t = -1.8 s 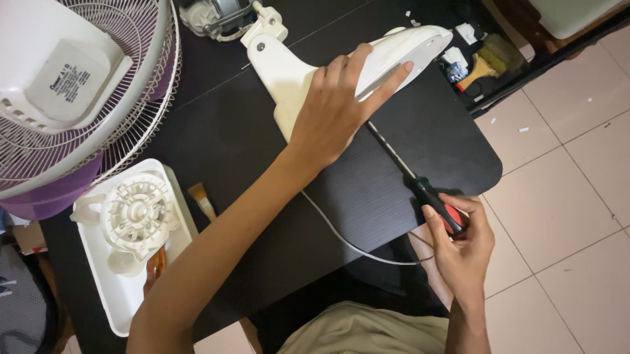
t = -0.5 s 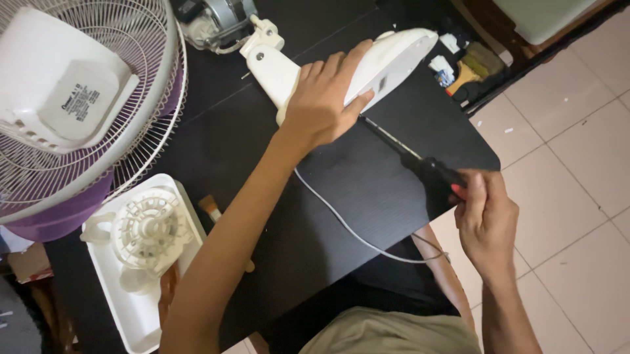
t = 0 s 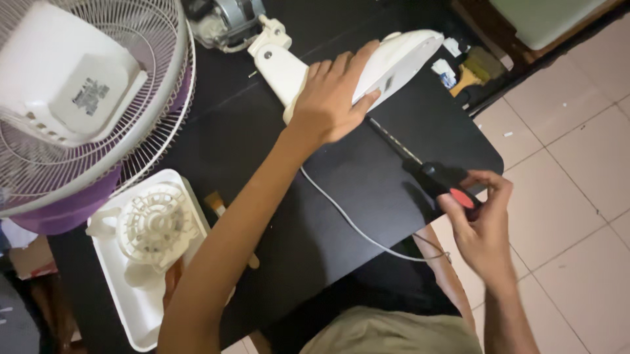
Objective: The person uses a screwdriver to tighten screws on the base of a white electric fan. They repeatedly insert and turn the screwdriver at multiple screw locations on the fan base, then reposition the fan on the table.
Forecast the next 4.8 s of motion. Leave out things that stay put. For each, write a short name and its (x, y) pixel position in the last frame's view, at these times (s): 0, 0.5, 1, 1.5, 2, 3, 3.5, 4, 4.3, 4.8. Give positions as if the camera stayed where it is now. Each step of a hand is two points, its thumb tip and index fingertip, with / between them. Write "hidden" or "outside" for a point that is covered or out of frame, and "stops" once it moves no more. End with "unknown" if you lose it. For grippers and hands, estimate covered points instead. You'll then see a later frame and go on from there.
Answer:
black and red screwdriver: (426, 169) (426, 160) (425, 166) (424, 165) (421, 166) (429, 159) (427, 163) (426, 164) (425, 153) (425, 158)
right hand: (448, 196)/(467, 177) (454, 189)/(477, 166) (441, 195)/(465, 176) (437, 194)/(456, 175) (432, 196)/(450, 176) (442, 182)/(450, 167) (440, 178)/(449, 171) (434, 183)/(436, 170) (433, 176)/(450, 155) (431, 182)/(448, 157)

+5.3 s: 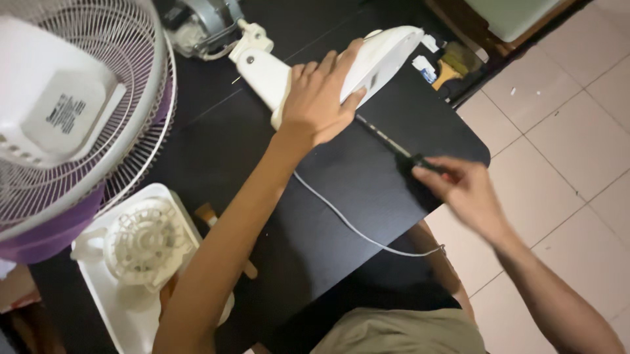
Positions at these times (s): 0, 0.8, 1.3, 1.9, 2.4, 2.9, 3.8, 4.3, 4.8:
black and red screwdriver: (411, 157) (417, 154) (419, 171) (280, 256) (278, 249) (338, 225) (360, 222) (368, 225) (379, 229)
small dark screw: hidden hidden hidden hidden hidden (196, 273) (212, 266) (238, 252) (260, 218)
left hand: (360, 95)/(358, 39) (364, 92)/(359, 36) (299, 84)/(279, 50) (179, 270)/(165, 251) (178, 291)/(155, 273) (202, 276)/(192, 257) (220, 269)/(216, 255) (241, 256)/(235, 237) (269, 238)/(274, 222)
right hand: (416, 176)/(417, 163) (423, 166)/(429, 152) (442, 224)/(445, 180) (305, 275)/(293, 249) (300, 264)/(294, 241) (371, 236)/(361, 209) (394, 228)/(385, 207) (404, 234)/(397, 215) (415, 250)/(404, 222)

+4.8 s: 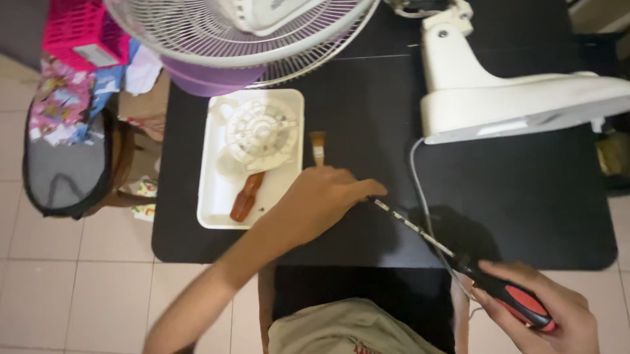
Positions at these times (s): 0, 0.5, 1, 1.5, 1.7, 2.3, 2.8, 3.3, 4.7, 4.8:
black and red screwdriver: (457, 259) (481, 241) (469, 227) (466, 225) (464, 224) (482, 224) (480, 219) (489, 218) (497, 215) (494, 218)
white fan base with motor: (487, 101) (487, 101) (496, 96) (499, 96) (502, 94) (502, 95) (506, 91) stops
small dark screw: (367, 180) (403, 163) (438, 147) (441, 146) (436, 145) (441, 147) (445, 148) (447, 143) stops
left hand: (364, 201)/(379, 191) (440, 154)/(469, 150) (438, 137)/(506, 114) (440, 137)/(506, 114) (444, 151)/(498, 101) (499, 125)/(520, 68) (502, 123)/(523, 63) stops
right hand: (482, 300)/(490, 268) (485, 273)/(509, 266) (473, 260)/(489, 253) (472, 255)/(486, 249) (468, 255)/(484, 251) (496, 240)/(506, 231) (489, 247)/(502, 236) (500, 248)/(516, 239) (508, 253)/(532, 238) (504, 247)/(508, 235)

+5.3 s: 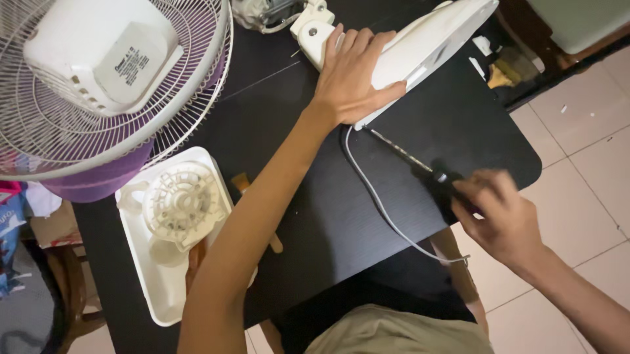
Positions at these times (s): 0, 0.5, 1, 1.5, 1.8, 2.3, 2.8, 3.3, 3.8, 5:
right hand: (456, 199)/(461, 182) (458, 203)/(463, 184) (463, 199)/(466, 184) (450, 201)/(445, 184) (438, 191)/(441, 173) (438, 191)/(435, 175) (443, 206)/(453, 176) (440, 211)/(458, 176) (446, 206)/(456, 180) (448, 191)/(447, 178)

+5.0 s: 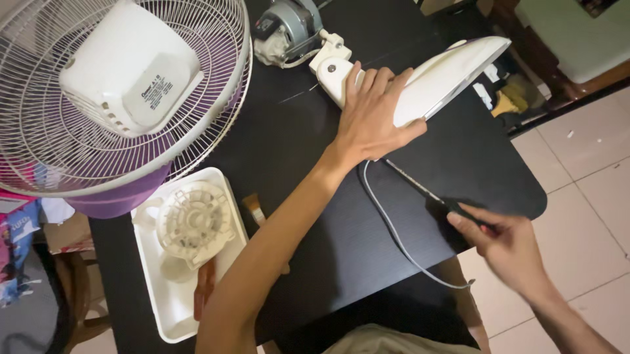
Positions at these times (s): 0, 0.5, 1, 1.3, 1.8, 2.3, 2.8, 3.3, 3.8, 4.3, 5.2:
black and red screwdriver: (443, 203) (457, 203) outside (429, 19) (444, 41) (445, 75) (410, 155) (423, 224) (456, 171) (440, 86) (409, 65)
white fan base with motor: (406, 96) (409, 93) (399, 103) (398, 112) (395, 116) (405, 107) (395, 122) (389, 148) (368, 129) (340, 159) (352, 115)
left hand: (420, 123)/(408, 69) (420, 125)/(412, 63) (407, 131)/(402, 67) (395, 151)/(378, 78) (383, 162)/(371, 96) (395, 135)/(387, 84) (375, 107)/(350, 44) (421, 56)/(350, 11) outside outside (364, 34)/outside
right hand: (455, 222)/(454, 209) (474, 215)/(480, 240) (498, 30)/(513, 27) (445, 71)/(433, 66) (475, 111)/(455, 86) (505, 150)/(481, 87) (460, 203)/(452, 144) (454, 250)/(464, 214) (409, 237)/(435, 207) (450, 137)/(456, 123) (416, 125)/(421, 107)

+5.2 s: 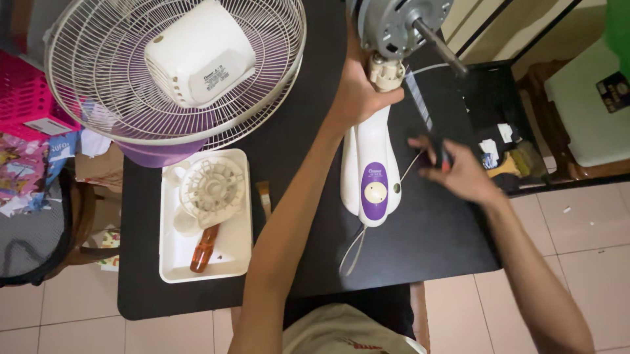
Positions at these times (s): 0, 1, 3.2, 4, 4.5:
black and red screwdriver: (430, 128) (388, 288) (412, 158) hidden hidden
white fan base with motor: (371, 152) (374, 152) (378, 136) (338, 147) (338, 147)
left hand: (402, 91)/(353, 11) (399, 98)/(370, 22) (417, 95)/(378, 43) (327, 198)/(312, 162) (190, 214)/(179, 203)
right hand: (422, 175)/(431, 162) (399, 309)/(394, 302) unknown

